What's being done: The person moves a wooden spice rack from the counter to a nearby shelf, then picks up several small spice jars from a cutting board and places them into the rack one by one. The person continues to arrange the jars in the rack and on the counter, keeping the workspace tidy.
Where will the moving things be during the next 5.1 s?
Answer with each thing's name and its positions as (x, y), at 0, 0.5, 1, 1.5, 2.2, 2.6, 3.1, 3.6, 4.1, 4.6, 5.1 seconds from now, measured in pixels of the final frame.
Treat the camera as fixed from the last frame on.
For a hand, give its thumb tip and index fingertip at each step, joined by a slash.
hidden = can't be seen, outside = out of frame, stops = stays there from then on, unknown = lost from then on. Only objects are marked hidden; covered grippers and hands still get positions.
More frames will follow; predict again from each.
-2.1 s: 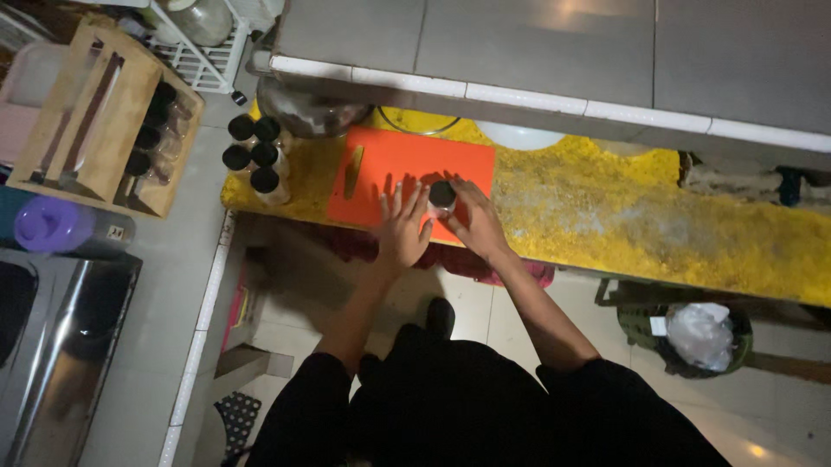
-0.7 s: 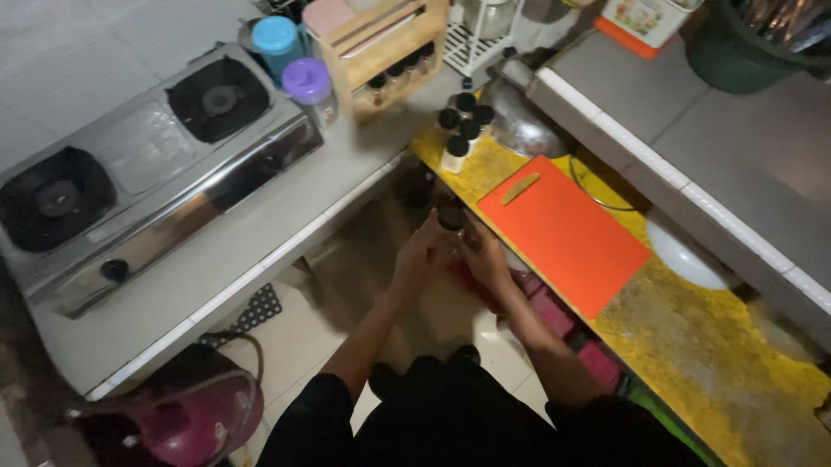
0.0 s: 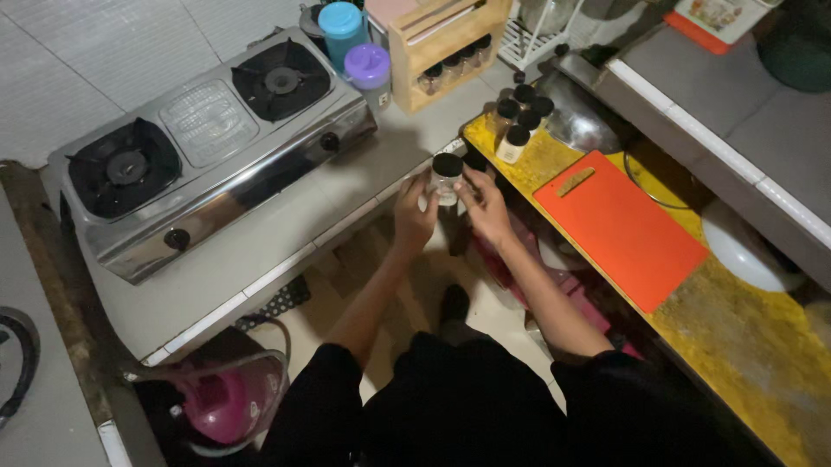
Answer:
clear spice jar with black lid: (447, 176) (436, 123) (425, 87) (415, 80) (413, 82) (420, 81) stops
left hand: (434, 194)/(427, 175) (432, 151)/(424, 129) (424, 121)/(418, 105) (423, 100)/(415, 84) (422, 104)/(410, 88) (425, 120)/(419, 107) (451, 114)/(441, 81) (504, 137)/(501, 99) (519, 137)/(523, 103) (510, 142)/(513, 112) (505, 159)/(502, 125)
right hand: (458, 188)/(463, 167) (450, 134)/(455, 120) (436, 103)/(438, 86) (431, 100)/(429, 90) (426, 97)/(420, 89) (433, 97)/(428, 90) (467, 105)/(468, 88) (547, 138)/(553, 112) (564, 138)/(573, 119) (542, 144)/(546, 120) (525, 158)/(532, 139)

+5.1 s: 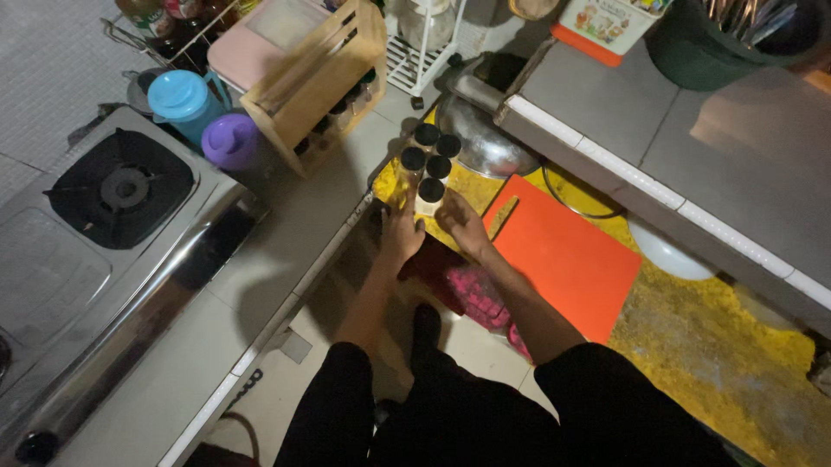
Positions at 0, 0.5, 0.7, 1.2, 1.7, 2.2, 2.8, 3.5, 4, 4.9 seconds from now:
black-lidded jar of cream powder: (430, 197) (425, 199) (416, 194) (395, 184) (375, 208) (348, 151) (337, 69) (338, 47) (336, 38) (338, 28)
left hand: (422, 222)/(410, 185) (419, 229)/(410, 195) (414, 229)/(403, 196) (388, 233)/(370, 193) (360, 260)/(349, 226) (332, 186)/(327, 149) (331, 98)/(315, 64) (337, 84)/(327, 55) (345, 86)/(329, 53) (353, 79)/(335, 44)
right hand: (444, 217)/(447, 191) (437, 217)/(435, 195) (436, 209)/(432, 187) (427, 201)/(418, 167) (411, 218)/(399, 180) (385, 159)/(371, 130) (371, 82)/(358, 60) (366, 55)/(354, 38) stops

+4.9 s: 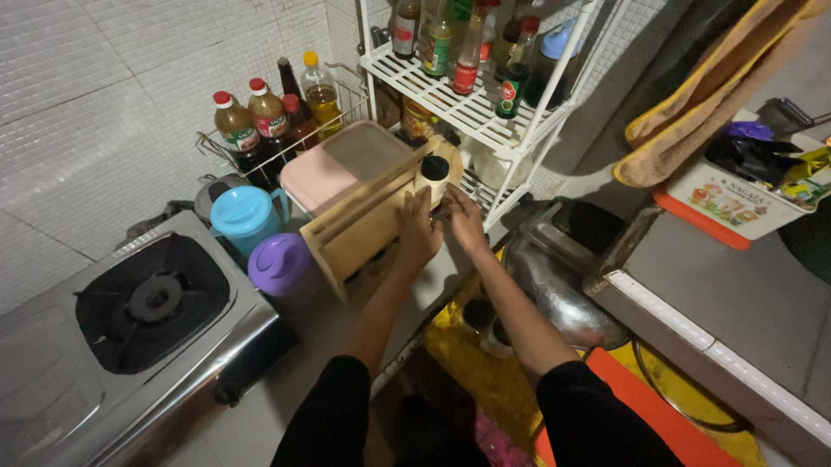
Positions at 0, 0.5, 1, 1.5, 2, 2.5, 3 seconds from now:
left hand: (437, 224)/(426, 190) (435, 228)/(420, 196) (426, 290)/(413, 255) (422, 436)/(409, 395) outside/(453, 424) (483, 365)/(481, 322) (483, 344)/(473, 310)
right hand: (455, 204)/(449, 186) (458, 207)/(452, 189) (473, 255)/(466, 239) (492, 394)/(488, 366) (533, 442)/(536, 407) (517, 373)/(531, 334) (505, 357)/(517, 323)

